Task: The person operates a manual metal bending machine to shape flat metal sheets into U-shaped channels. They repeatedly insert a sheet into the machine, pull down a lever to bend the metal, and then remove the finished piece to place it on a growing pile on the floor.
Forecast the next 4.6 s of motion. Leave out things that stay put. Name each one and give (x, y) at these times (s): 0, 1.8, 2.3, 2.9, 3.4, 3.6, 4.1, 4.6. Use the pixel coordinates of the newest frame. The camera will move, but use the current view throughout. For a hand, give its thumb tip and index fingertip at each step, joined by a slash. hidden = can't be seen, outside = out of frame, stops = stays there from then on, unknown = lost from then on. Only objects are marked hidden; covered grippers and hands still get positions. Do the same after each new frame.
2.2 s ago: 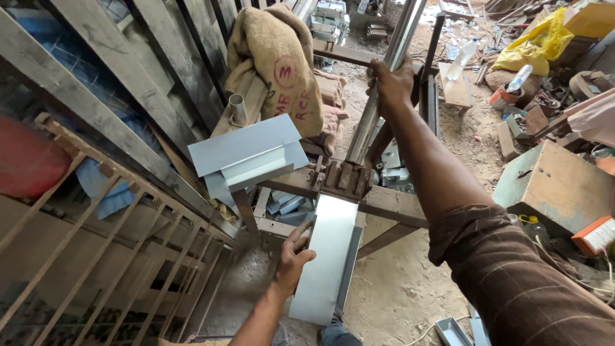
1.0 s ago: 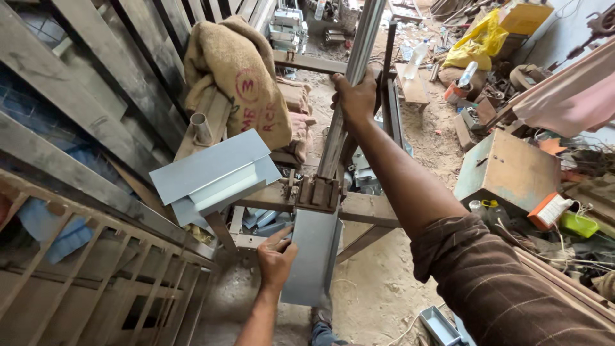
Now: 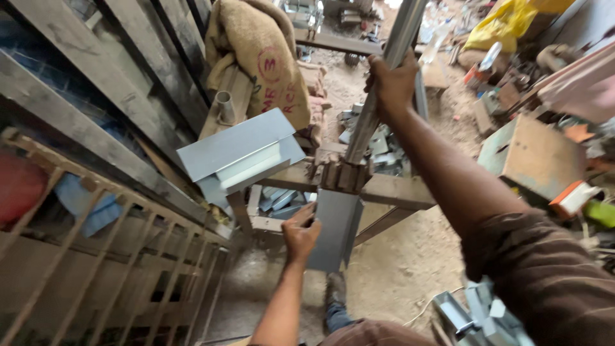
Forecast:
steel pipe lever of the bending machine: (386, 72) (399, 96) (401, 208) (372, 252) (393, 190) (406, 128) (404, 93) (410, 93)
left hand: (315, 219)/(315, 207) (323, 219)/(309, 203) (319, 223)/(308, 216) (311, 216)/(316, 214) (319, 245)/(320, 232) (314, 247)/(323, 242) (339, 254)/(322, 231) (367, 240)/(311, 223)
right hand: (371, 58)/(386, 50) outside/(444, 23) (449, 195)/(422, 197) (411, 329)/(385, 296) (429, 200)/(437, 183) (457, 72)/(458, 75) outside/(446, 13) (453, 7)/(447, 19)

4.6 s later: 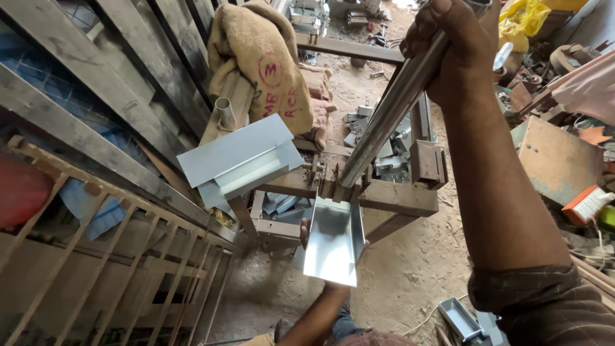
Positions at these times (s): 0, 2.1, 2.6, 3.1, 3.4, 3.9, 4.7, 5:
galvanized sheet metal tray: (333, 240) (293, 222) (302, 249) (331, 256) (335, 249) (333, 249) (334, 238) (333, 233)
steel pipe lever of the bending machine: (404, 93) hidden hidden (391, 75) (392, 76) (388, 76) (393, 69) (392, 70)
left hand: (369, 243)/(311, 226) (272, 240)/(293, 221) (282, 261)/(292, 251) (314, 253)/(311, 238) (319, 245)/(316, 230) (319, 246)/(315, 231) (320, 227)/(315, 212) (319, 221)/(313, 207)

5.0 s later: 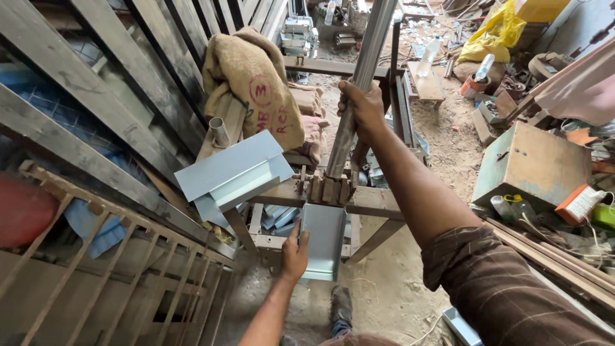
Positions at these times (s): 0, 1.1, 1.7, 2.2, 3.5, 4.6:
galvanized sheet metal tray: (321, 242) (323, 241) (320, 241) (322, 236) (323, 232) (326, 228)
steel pipe lever of the bending machine: (359, 86) (362, 98) (362, 104) (367, 110) (349, 229) (342, 244)
left hand: (307, 232)/(301, 218) (307, 230)/(304, 224) (305, 230)/(302, 223) (313, 240)/(295, 224) (339, 268)/(337, 254) (340, 253)/(339, 248)
right hand: (341, 83)/(344, 87) (338, 103)/(345, 108) (386, 63)/(362, 78) (415, 14)/(384, 43) (376, 284)/(367, 258) (367, 299)/(355, 270)

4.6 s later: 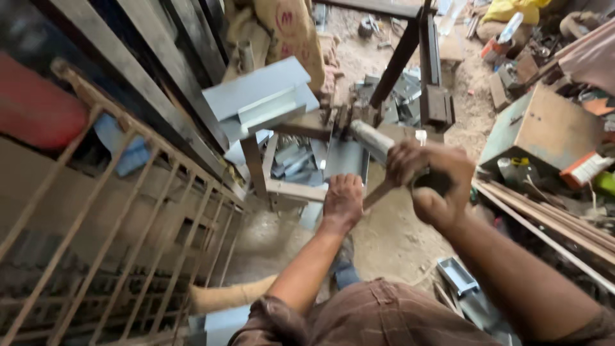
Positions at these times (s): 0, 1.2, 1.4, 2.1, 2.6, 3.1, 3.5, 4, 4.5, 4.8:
galvanized sheet metal tray: (346, 167) (347, 169) (344, 171) (343, 175) (345, 171) (340, 182) (271, 187) (319, 184) (434, 220) (458, 215)
steel pipe lever of the bending machine: (392, 152) (428, 87) (425, 50) (423, 37) (420, 25) (398, 23) (430, 95) (372, 260) (367, 208) (367, 208)
left hand: (358, 192)/(358, 187) (358, 197)/(357, 197) (361, 197)/(356, 199) (354, 205)/(353, 206) (358, 201)/(358, 201) (332, 172)/(323, 182) (180, 193)/(202, 208) (196, 162)/(232, 174) (413, 171)/(447, 130) (422, 150)/(420, 160)
right hand: (420, 198)/(398, 183) (501, 66)/(453, 80) outside/(451, 8) outside outside outside (463, 67)/(459, 63) (373, 298)/(350, 246) (501, 226)/(466, 218) (525, 235)/(515, 194)

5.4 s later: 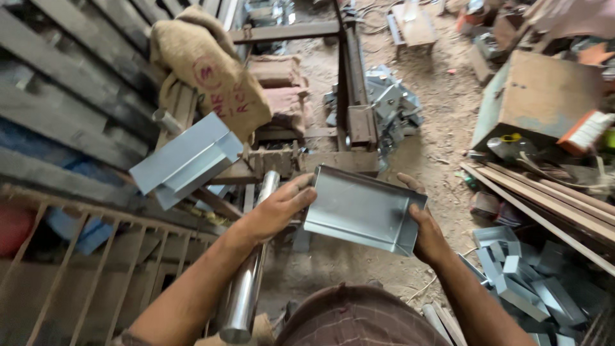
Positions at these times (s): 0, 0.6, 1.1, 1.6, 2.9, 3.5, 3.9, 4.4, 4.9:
galvanized sheet metal tray: (363, 210) (381, 189) (444, 191) (433, 203) (413, 186) (413, 199) (426, 198) stops
left hand: (314, 193)/(321, 180) (297, 183)/(309, 183) (293, 192)/(304, 194) (393, 182)/(395, 176) (375, 173)/(383, 165) (380, 190)/(383, 148) (384, 216)/(391, 133) (369, 221)/(393, 148) (375, 222)/(387, 161)
right hand: (410, 207)/(402, 176) (422, 209)/(417, 180) (477, 225)/(490, 194) (469, 228)/(492, 195) (454, 219)/(468, 182) (471, 231)/(446, 195) (474, 250)/(476, 186) (466, 259)/(494, 184) (482, 260)/(488, 180)

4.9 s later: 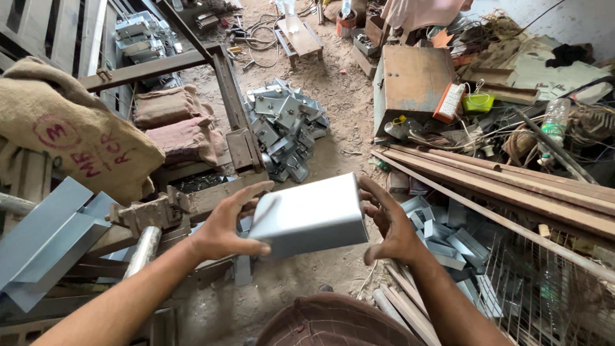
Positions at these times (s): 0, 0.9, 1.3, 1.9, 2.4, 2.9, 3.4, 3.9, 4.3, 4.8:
galvanized sheet metal tray: (309, 215) (306, 204) (296, 195) (295, 197) (294, 198) (299, 204) (303, 213) (310, 216) (308, 216) (295, 212)
left hand: (264, 251)/(269, 183) (251, 215)/(270, 194) (245, 193)/(260, 203) (245, 195)/(260, 196) (254, 198)/(261, 189) (262, 212)/(265, 191) (267, 223)/(267, 191) (265, 223)/(263, 193) (265, 225)/(261, 193) (251, 206)/(261, 194)
right hand: (366, 257)/(360, 178) (357, 244)/(355, 204) (373, 245)/(348, 211) (373, 244)/(345, 210) (367, 245)/(343, 211) (370, 247)/(347, 215) (368, 249)/(347, 221) (349, 248)/(343, 236) (345, 248)/(340, 238) (348, 239)/(340, 226)

